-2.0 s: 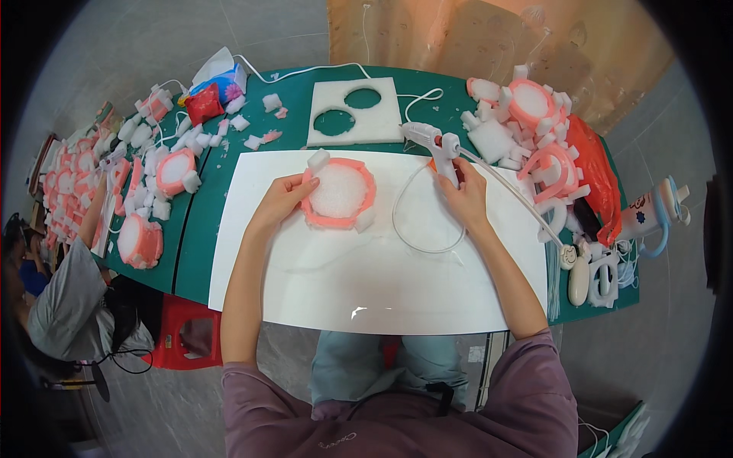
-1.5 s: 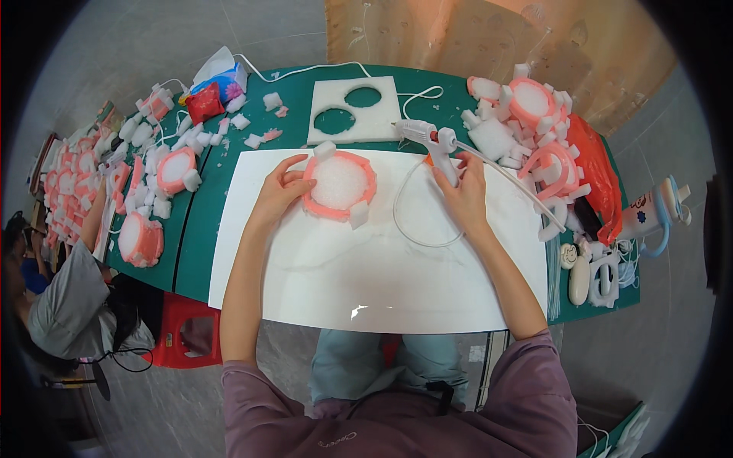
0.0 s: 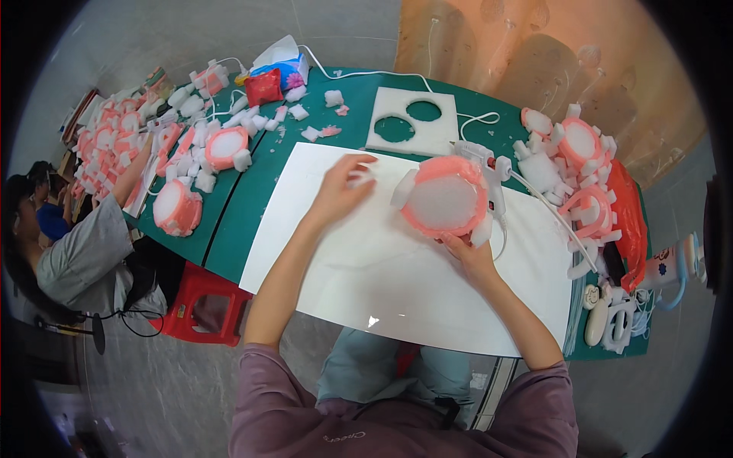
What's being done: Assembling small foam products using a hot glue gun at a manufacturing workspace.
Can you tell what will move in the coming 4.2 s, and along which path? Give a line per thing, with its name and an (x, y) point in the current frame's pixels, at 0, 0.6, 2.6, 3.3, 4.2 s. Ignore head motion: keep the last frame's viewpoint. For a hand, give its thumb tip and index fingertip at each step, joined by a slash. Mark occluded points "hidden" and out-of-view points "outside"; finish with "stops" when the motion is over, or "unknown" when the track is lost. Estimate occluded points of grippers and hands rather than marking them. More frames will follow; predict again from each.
pink foam ring with white base and tabs: (444, 200) (427, 207) (412, 203) stops
oblong white foam block: (281, 113) (281, 113) hidden hidden (378, 120)
small flat white foam piece: (298, 111) hidden (307, 89) (322, 123) (322, 123)
left hand: (371, 183)/(375, 161) (321, 118)/(313, 109) (305, 90)/(299, 90) (295, 68)/(292, 73) (363, 132)/(369, 105)
right hand: (441, 234)/(442, 220) (435, 242)/(435, 230) (428, 237)/(429, 219) (426, 239)/(426, 222) (428, 242)/(429, 232)

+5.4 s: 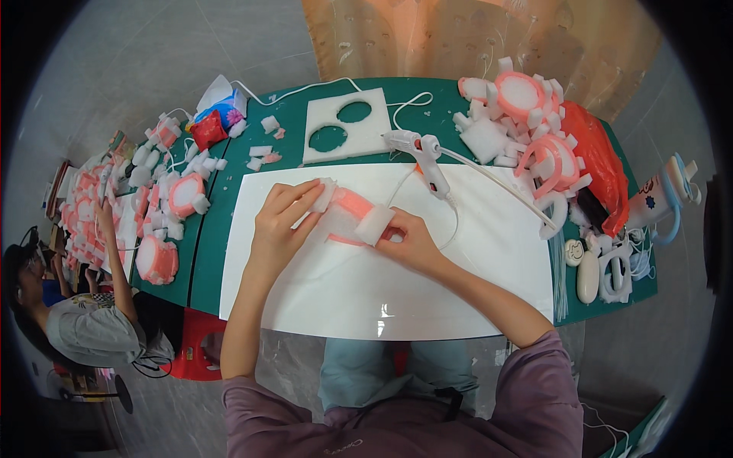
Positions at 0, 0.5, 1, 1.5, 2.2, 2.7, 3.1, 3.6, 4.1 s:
pink foam ring with white base and tabs: (350, 218) (351, 220) (352, 222) (347, 224) (341, 226) (329, 192) stops
oblong white foam block: (323, 197) (324, 208) (321, 216) (324, 217) (342, 212) (333, 179) stops
left hand: (313, 213)/(319, 185) (318, 224)/(322, 200) (323, 227)/(325, 210) (324, 231)/(323, 207) (342, 236)/(332, 202) (332, 200)/(320, 183) unknown
right hand: (374, 243)/(370, 226) (373, 244)/(372, 230) (376, 248)/(371, 223) (395, 227)/(380, 198) (366, 231)/(347, 212) (360, 197)/(338, 171) (350, 201)/(330, 175) stops

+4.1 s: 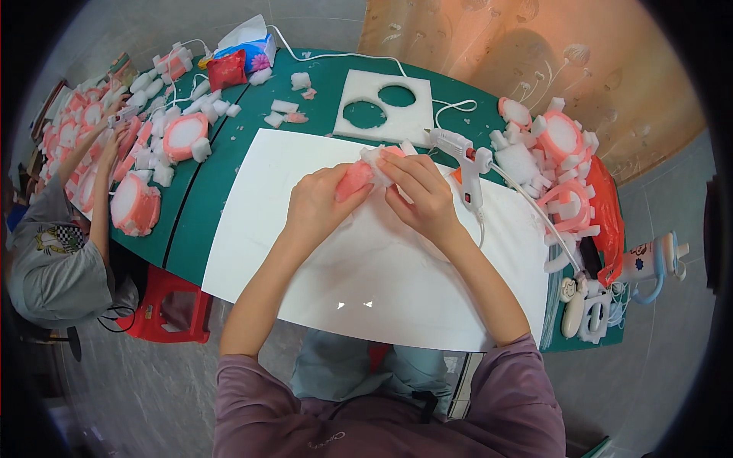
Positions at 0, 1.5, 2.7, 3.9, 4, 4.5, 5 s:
oblong white foam block: (373, 161) (391, 182) (385, 171) (378, 173) stops
left hand: (364, 190)/(352, 172) (365, 207)/(363, 182) (372, 197)/(366, 181) (366, 200)/(361, 182) stops
right hand: (390, 190)/(381, 162) (395, 199)/(396, 190) (407, 190)/(395, 182) (401, 193)/(383, 178) (399, 193)/(389, 182) stops

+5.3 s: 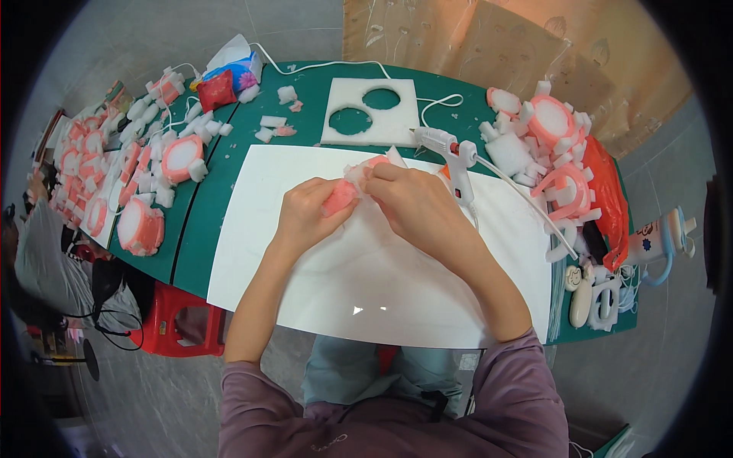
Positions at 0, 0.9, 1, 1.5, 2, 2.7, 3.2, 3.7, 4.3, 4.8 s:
left hand: (352, 204)/(341, 193) (354, 209)/(343, 172) (355, 209)/(343, 164) (344, 197)/(326, 142) (317, 168)/(320, 140) (322, 175)/(339, 165) (323, 179)/(336, 179) (336, 183)/(341, 175) (353, 207)/(349, 183) (352, 204)/(345, 180)

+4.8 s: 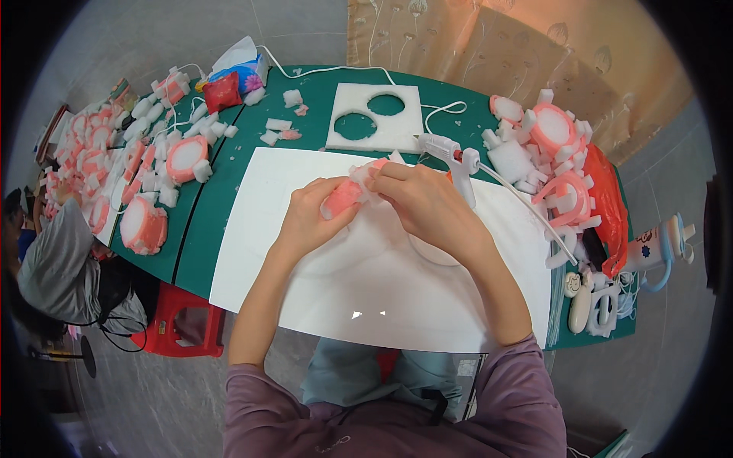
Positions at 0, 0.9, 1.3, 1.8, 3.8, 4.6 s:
pink foam ring with white base and tabs: (354, 192) (376, 209) stops
oblong white foam block: (362, 179) (382, 218) (390, 233) (392, 234) (387, 231) hidden
left hand: (356, 209)/(350, 185) (359, 224)/(383, 211) (365, 232)/(388, 230) (363, 234)/(388, 233) (355, 235)/(385, 229) unknown
right hand: (390, 199)/(373, 185) (405, 188)/(389, 170) (391, 213)/(386, 207) (393, 211)/(384, 207) (394, 201)/(388, 202) (399, 200)/(392, 201)

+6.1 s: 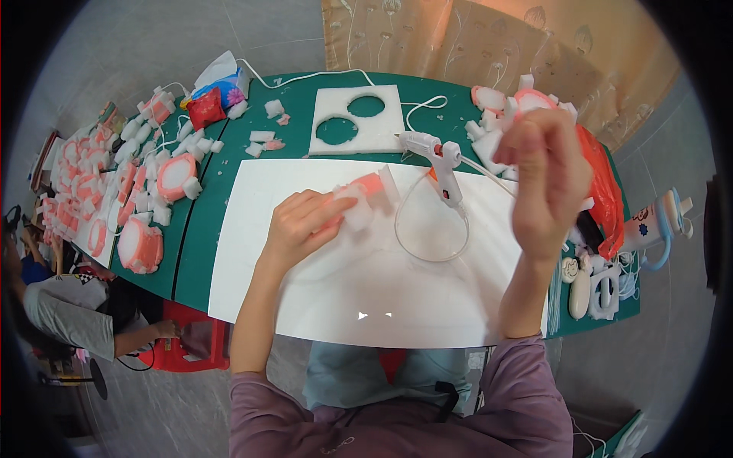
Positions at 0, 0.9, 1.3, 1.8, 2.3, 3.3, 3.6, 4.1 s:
pink foam ring with white base and tabs: (359, 199) (321, 169) (321, 169) (350, 193) (349, 190) (377, 238) (381, 241) (386, 242)
oblong white foam block: (355, 208) (314, 212) (315, 210) (366, 210) (328, 178) (337, 219) (342, 227) (347, 228)
left hand: (332, 224)/(349, 206) (286, 173)/(266, 154) (288, 172)/(270, 157) (340, 215)/(363, 209) (335, 207)/(322, 174) (356, 245)/(340, 189) (362, 254)/(350, 200) (362, 253)/(357, 205)
right hand: (507, 132)/(508, 139) (505, 383)/(505, 385) (503, 393)/(505, 395) (445, 325)/(436, 303) (410, 243)/(413, 230) (403, 265)/(396, 252) stops

